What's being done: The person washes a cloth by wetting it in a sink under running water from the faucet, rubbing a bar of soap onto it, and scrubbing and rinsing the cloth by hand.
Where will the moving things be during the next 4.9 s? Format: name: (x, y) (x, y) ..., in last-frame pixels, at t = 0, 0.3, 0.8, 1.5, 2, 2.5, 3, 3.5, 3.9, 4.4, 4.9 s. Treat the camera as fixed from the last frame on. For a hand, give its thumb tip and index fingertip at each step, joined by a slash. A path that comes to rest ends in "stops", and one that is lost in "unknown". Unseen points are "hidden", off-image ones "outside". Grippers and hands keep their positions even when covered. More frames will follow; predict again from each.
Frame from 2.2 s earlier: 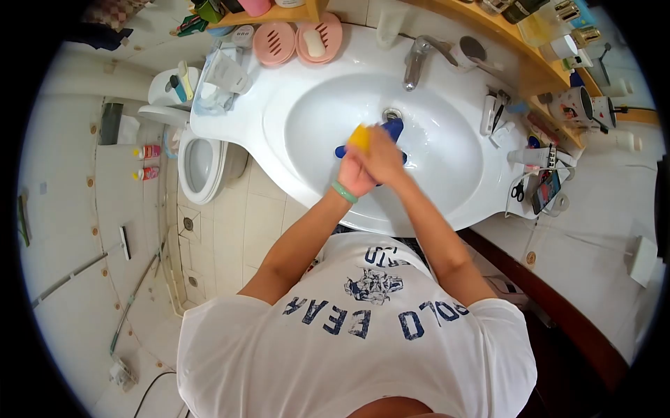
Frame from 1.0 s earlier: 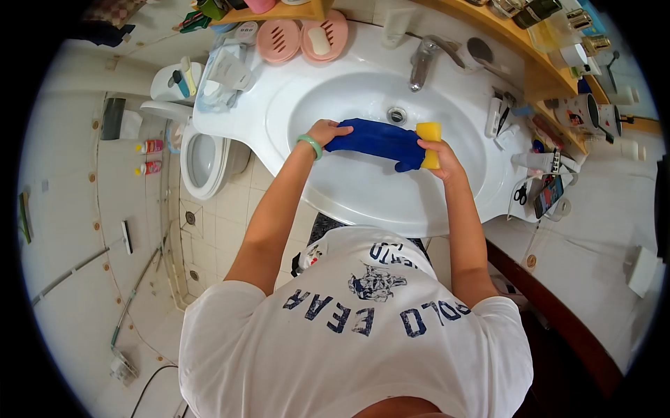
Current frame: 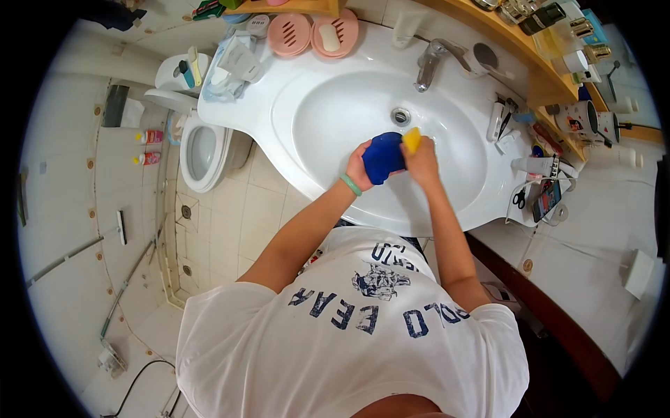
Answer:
blue cloth: (383, 156) (417, 156) (380, 163) (378, 152) (374, 155) (376, 171) (377, 164) (377, 156) (380, 159) (384, 168) (374, 171)
yellow soap bar: (412, 140) (377, 146) (387, 129) (402, 151) (391, 141) (381, 137) (374, 147) (401, 149) (412, 148) (395, 128) (380, 143)
left hand: (371, 140)/(394, 139) (370, 143)/(390, 139) (371, 140)/(393, 136) (363, 129)/(385, 135) (359, 127)/(379, 140) (373, 137)/(387, 137) (369, 136)/(386, 139) (372, 134)/(383, 140) (366, 142)/(395, 135) (378, 147)/(397, 146) (372, 141)/(392, 138)
right hand: (402, 145)/(418, 142) (359, 153)/(392, 133) (371, 131)/(395, 127) (400, 133)/(386, 139) (379, 141)/(380, 137) (369, 136)/(388, 134) (366, 143)/(385, 139) (390, 140)/(387, 143) (401, 141)/(394, 142) (381, 129)/(401, 133) (369, 144)/(389, 133)

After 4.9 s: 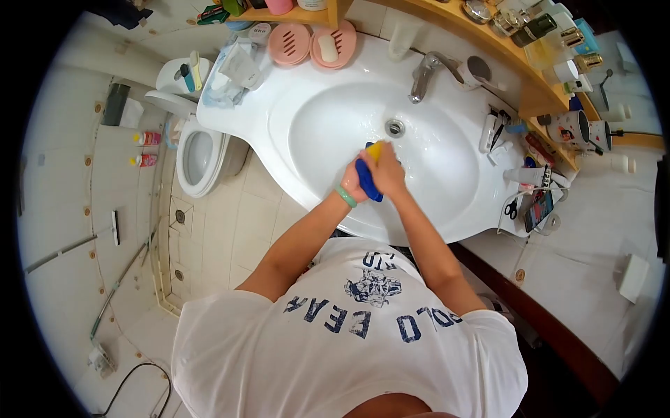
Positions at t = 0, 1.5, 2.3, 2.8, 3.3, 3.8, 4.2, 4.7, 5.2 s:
blue cloth: (367, 181) (349, 161) (345, 154) (358, 160) (369, 163) (371, 172) (366, 167) (380, 162) (371, 163)
yellow soap bar: (374, 153) (293, 42) stops
left hand: (366, 151)/(385, 148) (338, 147)/(354, 147) (336, 133)/(350, 138) (348, 134)/(361, 147) (364, 142)/(377, 149) (370, 142)/(379, 153) (370, 145)/(379, 152) (362, 160)/(361, 149) (356, 138)/(360, 147)
right hand: (362, 154)/(382, 143) (278, 53)/(280, 53) (355, 113)/(351, 127) (364, 151)/(368, 148) (363, 141)/(371, 144) (375, 137)/(381, 143) (369, 146)/(377, 150) (398, 160)/(405, 162) (377, 153)/(380, 152)

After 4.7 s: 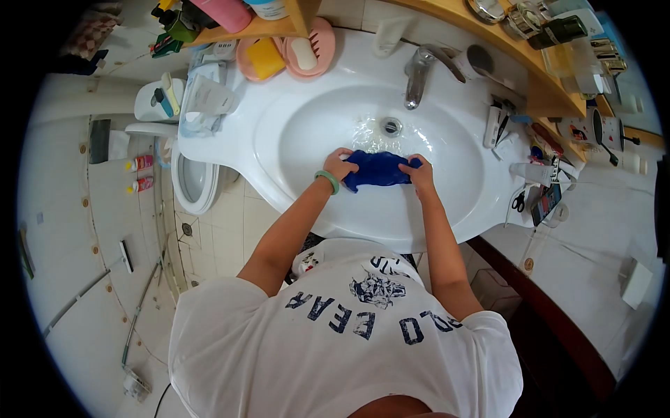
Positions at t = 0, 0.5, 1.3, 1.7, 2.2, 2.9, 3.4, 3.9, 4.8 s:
blue cloth: (379, 168) (369, 170) (393, 159) (370, 153) (370, 159) (390, 158) (372, 173) (371, 159) (378, 169)
left hand: (359, 169)/(357, 156) (350, 144)/(355, 153) (368, 143)/(378, 151) (356, 131)/(366, 136) (346, 158)/(343, 153) (368, 143)/(379, 149) (371, 139)/(379, 148) (364, 139)/(362, 146) (374, 154)/(380, 154)
right hand: (397, 164)/(405, 165) (374, 159)/(377, 157) (368, 145)/(373, 155) (368, 170)/(375, 163) (403, 157)/(395, 155) (359, 151)/(365, 158) (375, 135)/(375, 149) (388, 146)/(390, 138) (382, 164)/(387, 154)

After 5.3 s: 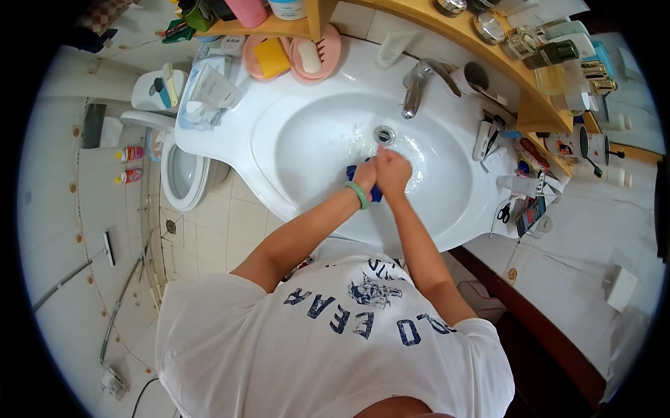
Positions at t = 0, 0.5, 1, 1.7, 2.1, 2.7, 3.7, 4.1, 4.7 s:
blue cloth: (374, 191) (377, 169) (368, 169) (366, 192) (360, 195) (372, 183) (368, 168) (374, 164) (394, 162)
left hand: (378, 155)/(386, 160) (374, 150)/(384, 141) (369, 161)/(368, 158) (372, 149)/(379, 160) (375, 156)/(383, 162) (379, 166)/(382, 174) (355, 141)/(363, 153) (373, 145)/(387, 149) (390, 135)/(398, 147)
right hand: (379, 148)/(381, 162) (385, 159)/(385, 140) (386, 170)/(389, 163) (366, 154)/(373, 154) (368, 155)/(369, 156) (385, 164)/(385, 159) (368, 175)/(373, 162) (367, 158)/(376, 155) (406, 138)/(409, 146)

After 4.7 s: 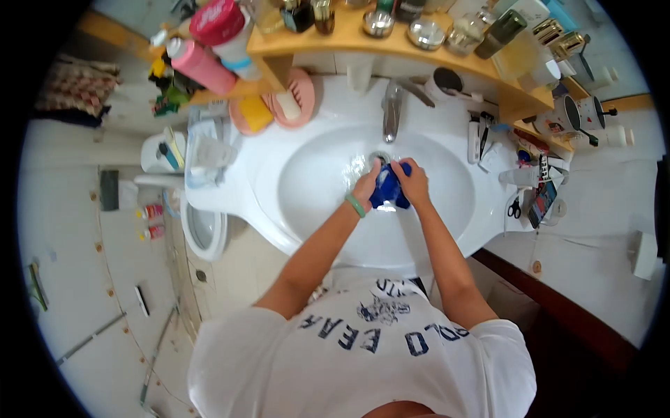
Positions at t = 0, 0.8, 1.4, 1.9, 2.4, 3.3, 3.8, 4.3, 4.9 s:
blue cloth: (389, 186) (394, 166) (379, 159) (380, 154) (378, 171) (369, 151) (374, 157) (372, 159) (379, 200)
left hand: (379, 161)/(390, 170) (384, 136)/(389, 138) (365, 130)/(370, 132) (378, 149)/(379, 152) (375, 138)/(383, 141) (355, 135)/(369, 136) (360, 136)/(368, 139) (349, 149)/(344, 145) (375, 163)/(384, 168)
right hand: (396, 160)/(401, 166) (425, 91)/(418, 101) (383, 159)/(387, 147) (377, 149)/(382, 146) (386, 146)/(387, 148) (384, 150)/(390, 155) (395, 144)/(403, 145) (392, 158)/(392, 147) (379, 168)/(384, 168)

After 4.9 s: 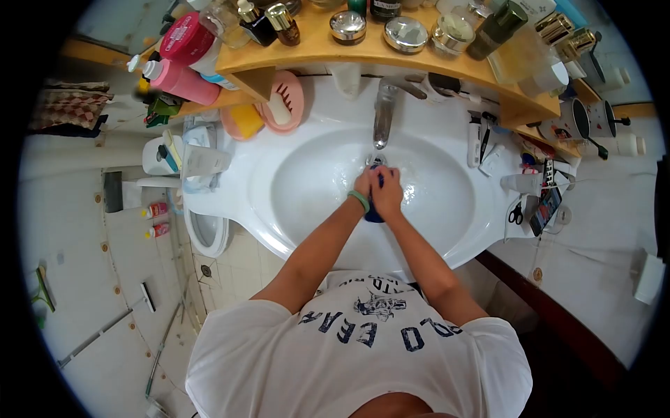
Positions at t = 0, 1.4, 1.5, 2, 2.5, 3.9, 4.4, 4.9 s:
blue cloth: (374, 204) (361, 157) (359, 160) (360, 161) (355, 155) (366, 181) (370, 188) (368, 200)
left hand: (371, 165)/(381, 170) (362, 162)/(368, 144) (364, 161)/(369, 142) (347, 160)/(351, 143) (339, 159)/(338, 143) (359, 171)/(375, 176) (364, 179)/(377, 179) (357, 172)/(366, 177)
right hand: (373, 172)/(378, 171) (373, 160)/(371, 162) (370, 162)/(367, 166) (382, 153)/(373, 155) (383, 160)/(384, 152) (349, 181)/(364, 175) (356, 185)/(366, 181) (358, 171)/(366, 173)

